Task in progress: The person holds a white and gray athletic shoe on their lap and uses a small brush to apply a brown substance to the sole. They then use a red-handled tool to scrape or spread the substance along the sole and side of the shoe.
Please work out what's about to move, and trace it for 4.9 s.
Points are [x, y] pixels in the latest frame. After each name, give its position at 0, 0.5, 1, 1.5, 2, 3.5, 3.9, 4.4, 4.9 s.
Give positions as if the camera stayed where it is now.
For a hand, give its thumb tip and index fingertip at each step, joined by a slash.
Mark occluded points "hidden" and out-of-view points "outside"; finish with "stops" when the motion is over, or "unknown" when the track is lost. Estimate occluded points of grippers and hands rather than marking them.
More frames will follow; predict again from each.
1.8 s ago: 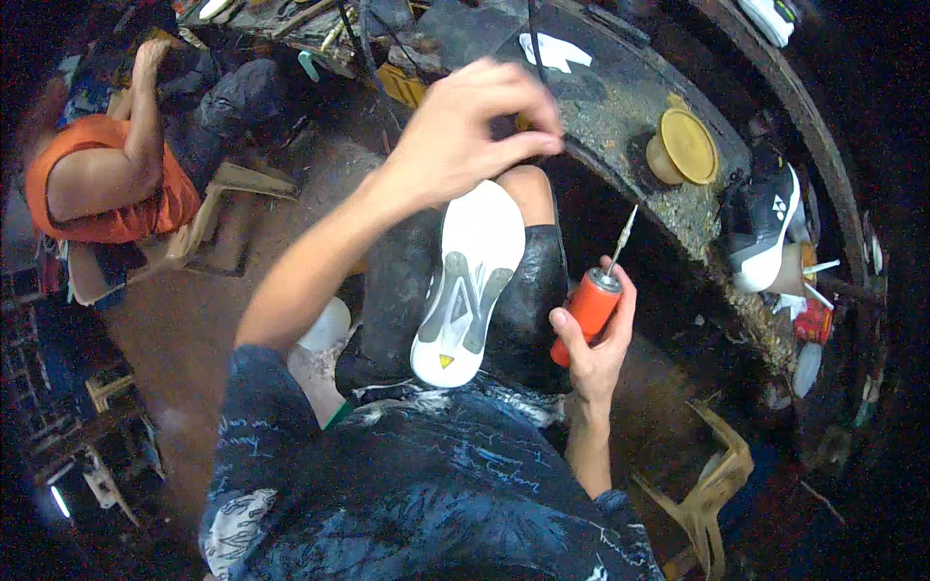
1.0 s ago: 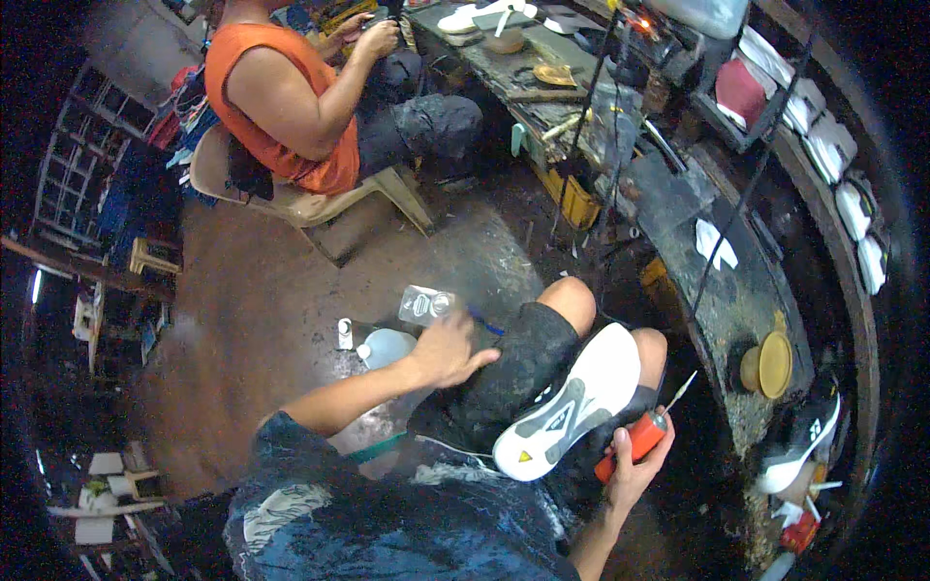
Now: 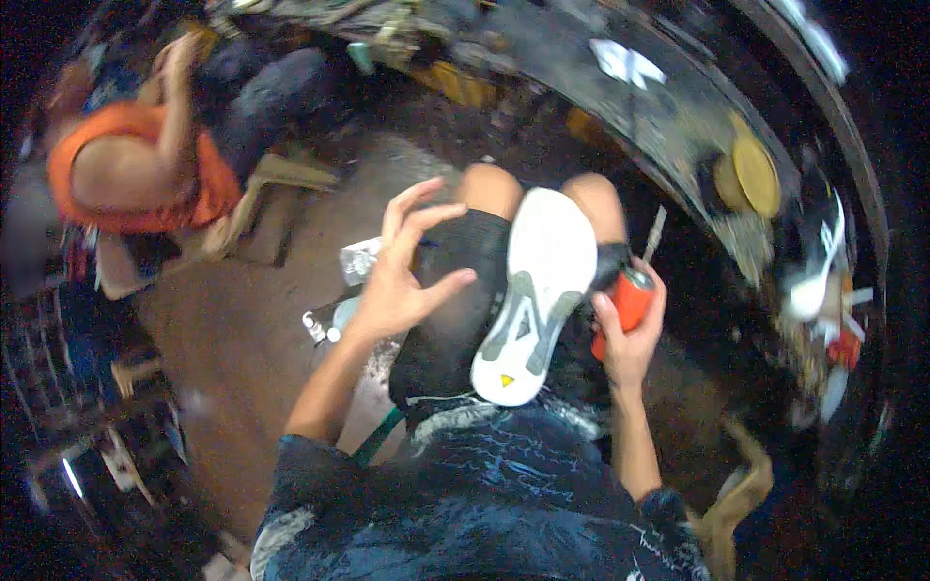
white and gray athletic shoe: [535, 298] [524, 302] [484, 279] [465, 296] [494, 304] [520, 264] [525, 261] [525, 263] [511, 254]
red-handled rotary tool: [628, 299] [623, 307] [626, 300] [619, 269] [639, 264] [574, 324] [583, 313] [577, 320] [587, 320]
left hand: [465, 279]/[460, 210] [528, 243]/[582, 252] [406, 288]/[431, 209] [382, 263]/[418, 265] [456, 286]/[490, 309] [494, 250]/[529, 272] [503, 257]/[532, 273] [506, 259]/[522, 264] [512, 252]/[489, 249]
right hand: [596, 299]/[634, 269] [602, 305]/[626, 273] [563, 340]/[636, 254] [567, 292]/[625, 219] [581, 290]/[641, 214] [531, 330]/[577, 319] [535, 321]/[579, 314] [531, 331]/[576, 320] [539, 331]/[584, 319]

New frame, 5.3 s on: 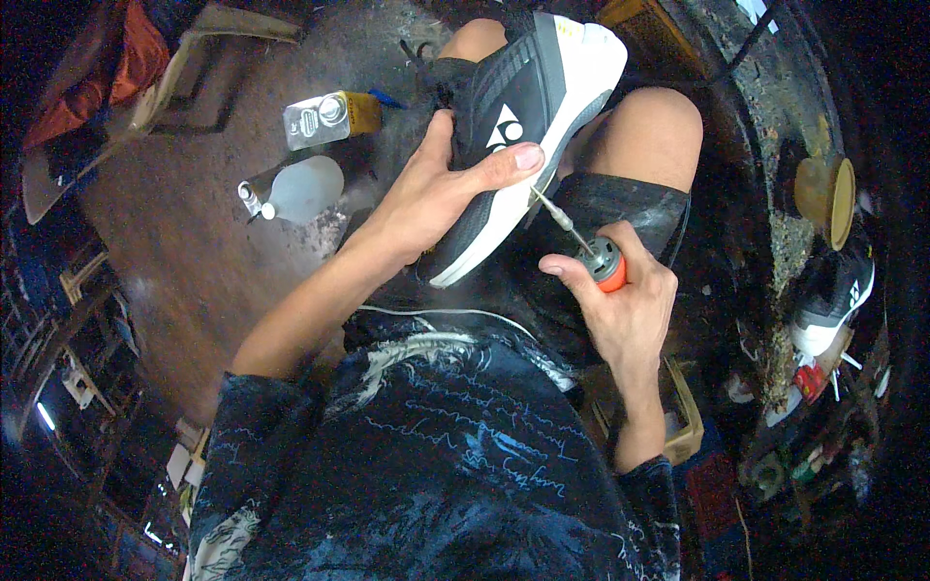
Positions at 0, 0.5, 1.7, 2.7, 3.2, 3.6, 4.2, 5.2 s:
white and gray athletic shoe: [520, 142] [506, 140] [505, 144] stops
red-handled rotary tool: [602, 261] [606, 267] [609, 263] [594, 276] [598, 269] [590, 278] [592, 277] [604, 264]
left hand: [535, 151]/[470, 126] [531, 170]/[441, 130] [534, 170]/[443, 131] [536, 171]/[449, 133] [535, 175]/[440, 133] [535, 168]/[445, 129] stops
right hand: [542, 261]/[597, 252] [542, 269]/[604, 264] [539, 271]/[602, 265] [531, 287]/[598, 264] [535, 277]/[602, 261] [528, 289]/[594, 265] [532, 284]/[596, 265] [536, 268]/[603, 262]

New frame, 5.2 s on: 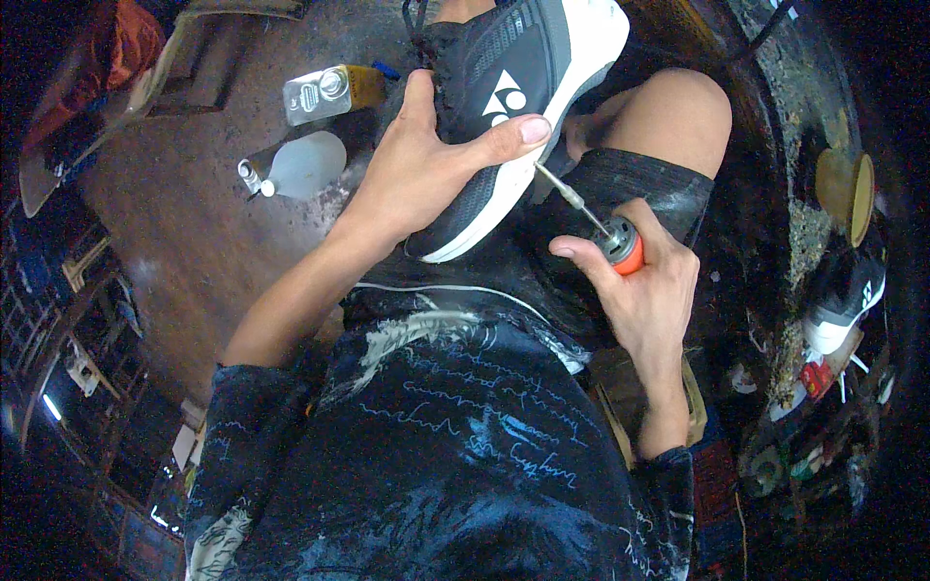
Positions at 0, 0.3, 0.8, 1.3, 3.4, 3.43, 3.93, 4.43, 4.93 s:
white and gray athletic shoe: [509, 113] [517, 115] [515, 112] [557, 119] [541, 118] [541, 118] [541, 117] [556, 123] [560, 129]
left hand: [546, 133]/[450, 99] [553, 141]/[455, 100] [545, 126]/[458, 95] [515, 67]/[565, 117] [549, 115]/[478, 103] [550, 116]/[474, 102] [549, 114]/[480, 103] [559, 111]/[494, 114] [558, 104]/[555, 129]
right hand: [547, 245]/[617, 241] [542, 252]/[616, 246] [539, 267]/[608, 244] [564, 225]/[617, 148] [567, 248]/[614, 175] [567, 248]/[614, 175] [561, 262]/[603, 183] [553, 247]/[602, 168] [542, 263]/[597, 160]

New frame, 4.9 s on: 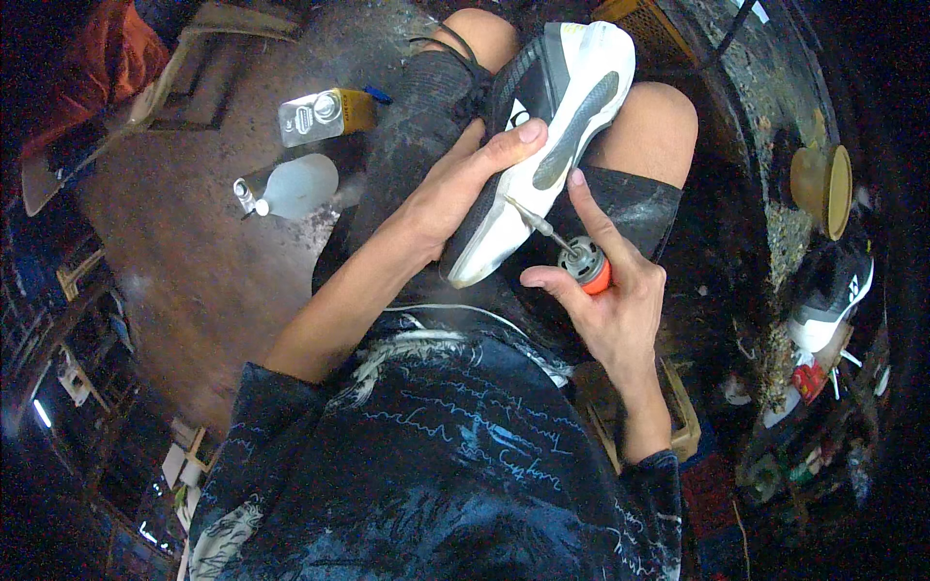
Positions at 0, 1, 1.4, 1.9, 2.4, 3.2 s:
white and gray athletic shoe: [538, 150] [544, 154] [548, 152] [545, 150] [529, 146] [500, 119]
red-handled rotary tool: [584, 263] [595, 262] [595, 252] [597, 258] [611, 264] [567, 213]
left hand: [533, 125]/[535, 150] [527, 105]/[558, 143] [539, 112]/[559, 150] [535, 113]/[541, 148] [521, 74]/[557, 127] [480, 39]/[539, 72]
right hand: [521, 276]/[572, 177] [530, 270]/[586, 167] [530, 262]/[587, 166] [535, 270]/[587, 175] [543, 274]/[595, 170] [508, 225]/[545, 126]

